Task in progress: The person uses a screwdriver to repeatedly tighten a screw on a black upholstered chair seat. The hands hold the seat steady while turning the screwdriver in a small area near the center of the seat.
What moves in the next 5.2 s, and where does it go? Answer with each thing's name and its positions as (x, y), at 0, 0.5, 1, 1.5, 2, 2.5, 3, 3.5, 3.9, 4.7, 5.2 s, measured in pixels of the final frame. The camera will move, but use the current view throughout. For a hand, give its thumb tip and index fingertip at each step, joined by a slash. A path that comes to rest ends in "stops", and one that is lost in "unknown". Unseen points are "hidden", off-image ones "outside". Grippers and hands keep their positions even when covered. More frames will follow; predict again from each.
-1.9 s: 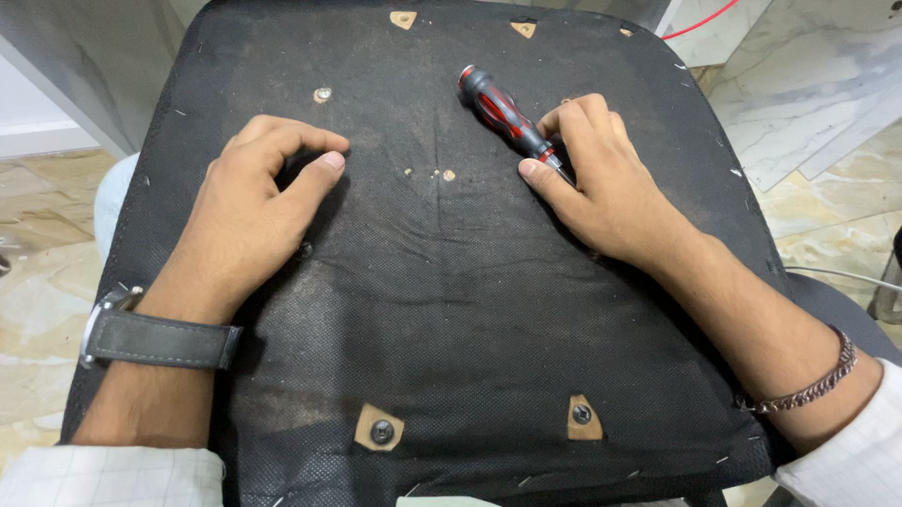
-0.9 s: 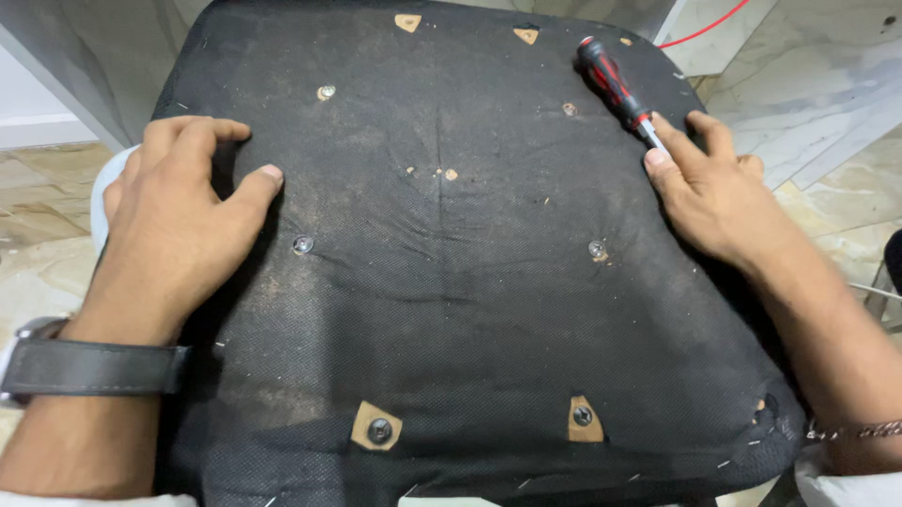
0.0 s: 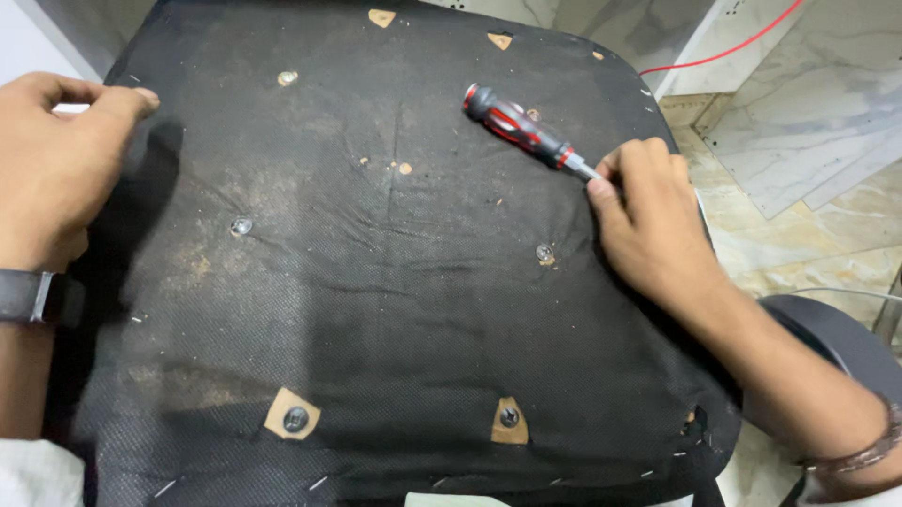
red and black screwdriver: (555, 151) (673, 80) (688, 133) (668, 154) (623, 152) (620, 144) (611, 159) (607, 177) (603, 171) (582, 150) (597, 164)
small metal screw: (544, 252) (544, 252) (544, 252) (550, 259) (566, 256) hidden hidden hidden hidden hidden hidden
left hand: (146, 98)/(106, 100) (347, 147)/(326, 124) (556, 281)/(552, 233) (551, 270)/(541, 247) (560, 265)/(543, 251) (570, 260)/(550, 243) (564, 261)/(540, 244) (565, 258)/(538, 237) (561, 252)/(531, 239) (560, 257)/(543, 232) (559, 257)/(543, 235)
right hand: (591, 186)/(605, 173) (679, 129)/(662, 153) (646, 182)/(628, 193) (605, 214)/(604, 211) (574, 213)/(583, 211) (566, 219)/(583, 219) (567, 224)/(569, 223) (555, 232)/(574, 233) (561, 235)/(565, 225) (552, 204)/(568, 205) (554, 205)/(579, 206)

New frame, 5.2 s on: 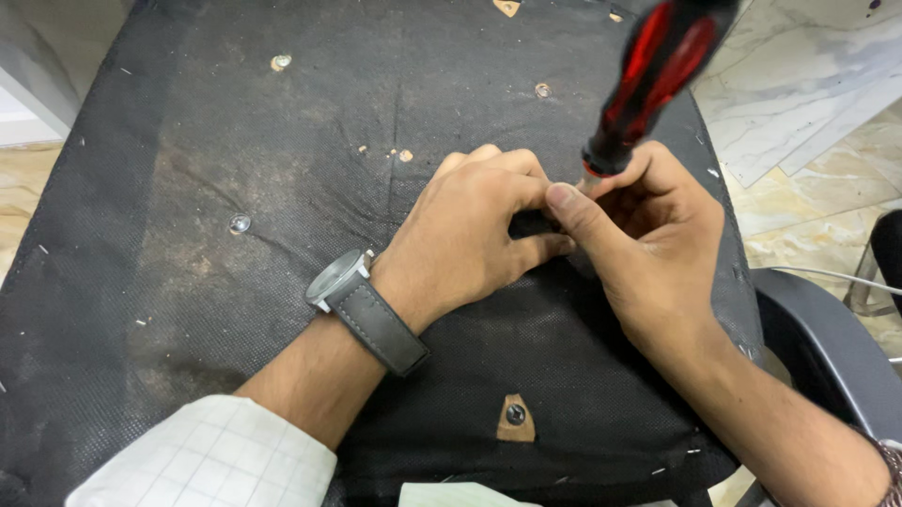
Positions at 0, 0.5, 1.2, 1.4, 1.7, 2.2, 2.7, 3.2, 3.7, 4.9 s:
red and black screwdriver: (610, 148) (607, 133) (623, 136) (635, 135) (626, 132) (624, 137) (615, 135) (622, 146) (657, 167) (613, 136)
right hand: (563, 193)/(590, 194) (577, 188)/(575, 185) (583, 185)/(598, 186) (596, 184)/(585, 183) (592, 179)/(601, 185) (585, 180)/(595, 189) (585, 176)/(580, 184) (596, 189)/(598, 191) (578, 192)/(565, 192) (577, 186)/(594, 184)

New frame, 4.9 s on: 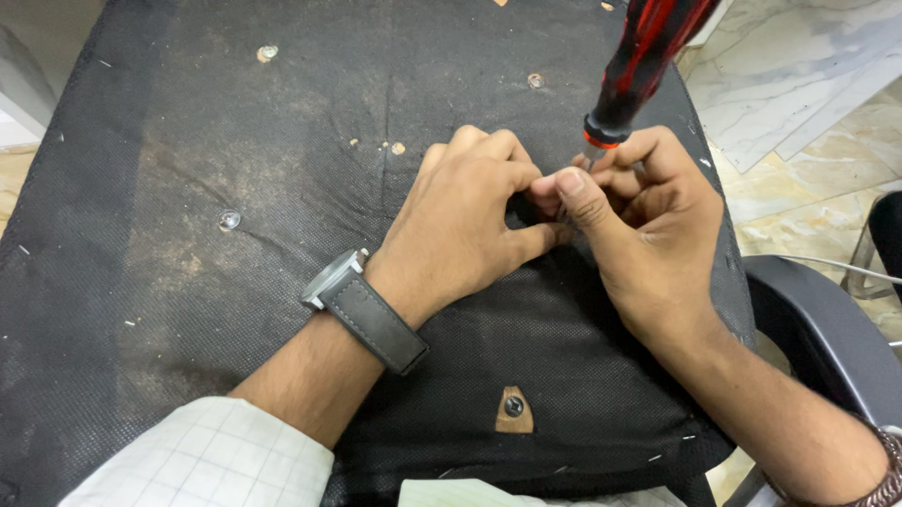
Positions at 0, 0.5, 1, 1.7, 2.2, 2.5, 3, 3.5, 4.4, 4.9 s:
red and black screwdriver: (609, 124) (631, 121) (607, 141) (634, 127) (637, 113) (624, 144) (606, 127) (614, 115) (615, 137) (613, 119)
right hand: (572, 176)/(590, 173) (579, 184)/(590, 183) (560, 204)/(563, 185) (579, 189)/(586, 181) (589, 179)/(590, 167) (569, 193)/(568, 178) (567, 196)/(571, 170) (572, 192)/(566, 180) (565, 198)/(568, 197) (574, 190)/(553, 190)

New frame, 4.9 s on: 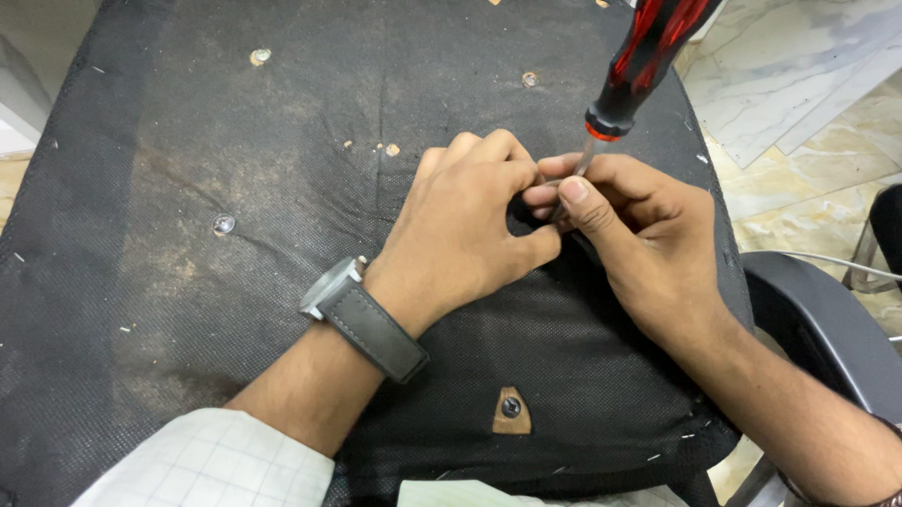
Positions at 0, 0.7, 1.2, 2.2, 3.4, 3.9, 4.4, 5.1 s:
red and black screwdriver: (610, 117) (623, 111) (636, 117) (614, 132) (617, 126) (625, 114) (606, 124) (603, 122)
right hand: (572, 189)/(551, 189) (580, 188)/(563, 182) (573, 185)/(582, 195) (566, 197)/(578, 197) (569, 195)/(575, 196) (575, 188)/(573, 197) (565, 195)/(567, 185) (565, 190)/(556, 186)

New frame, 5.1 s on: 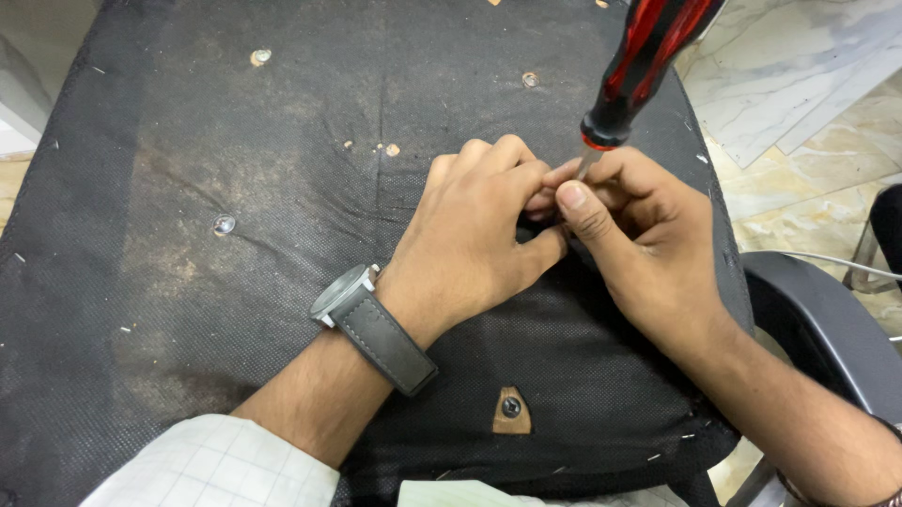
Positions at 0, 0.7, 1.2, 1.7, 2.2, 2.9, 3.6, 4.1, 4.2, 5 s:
red and black screwdriver: (606, 124) (611, 130) (597, 114) (568, 126) (610, 107) (620, 125) (610, 113) (622, 130) (620, 135) (628, 127)
right hand: (567, 192)/(558, 188) (566, 198)/(562, 185) (563, 200)/(564, 187) (556, 212)/(547, 192) (566, 199)/(574, 186) (571, 197)/(568, 198) (567, 197)/(570, 185) (563, 204)/(560, 172) (562, 203)/(569, 178) (572, 198)/(585, 196)

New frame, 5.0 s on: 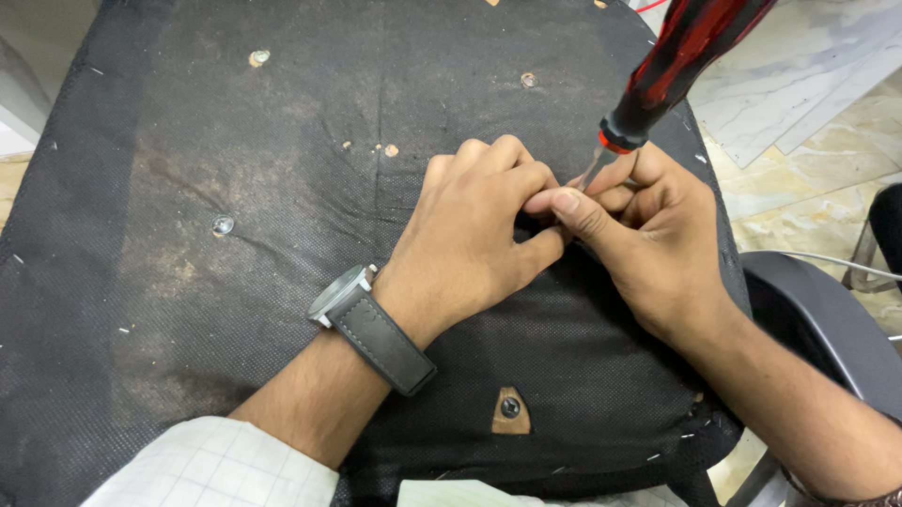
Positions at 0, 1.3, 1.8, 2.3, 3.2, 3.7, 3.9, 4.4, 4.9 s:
red and black screwdriver: (626, 127) (627, 114) (602, 104) (614, 116) (614, 106) (621, 117) (665, 110) (659, 116) (658, 114)
left hand: (559, 240)/(546, 214) (561, 237)/(538, 212) (561, 231)/(537, 208) (556, 237)/(556, 189) (557, 232)/(542, 199) (562, 234)/(552, 198) (577, 228)/(558, 198) (567, 231)/(548, 224) (570, 236)/(555, 228)
right hand: (570, 198)/(583, 196) (569, 191)/(583, 184) (563, 197)/(547, 171) (561, 195)/(559, 191) (571, 190)/(553, 167) (577, 181)/(567, 181) (601, 171)/(600, 161) (597, 175)/(602, 174) (604, 167)/(613, 173)

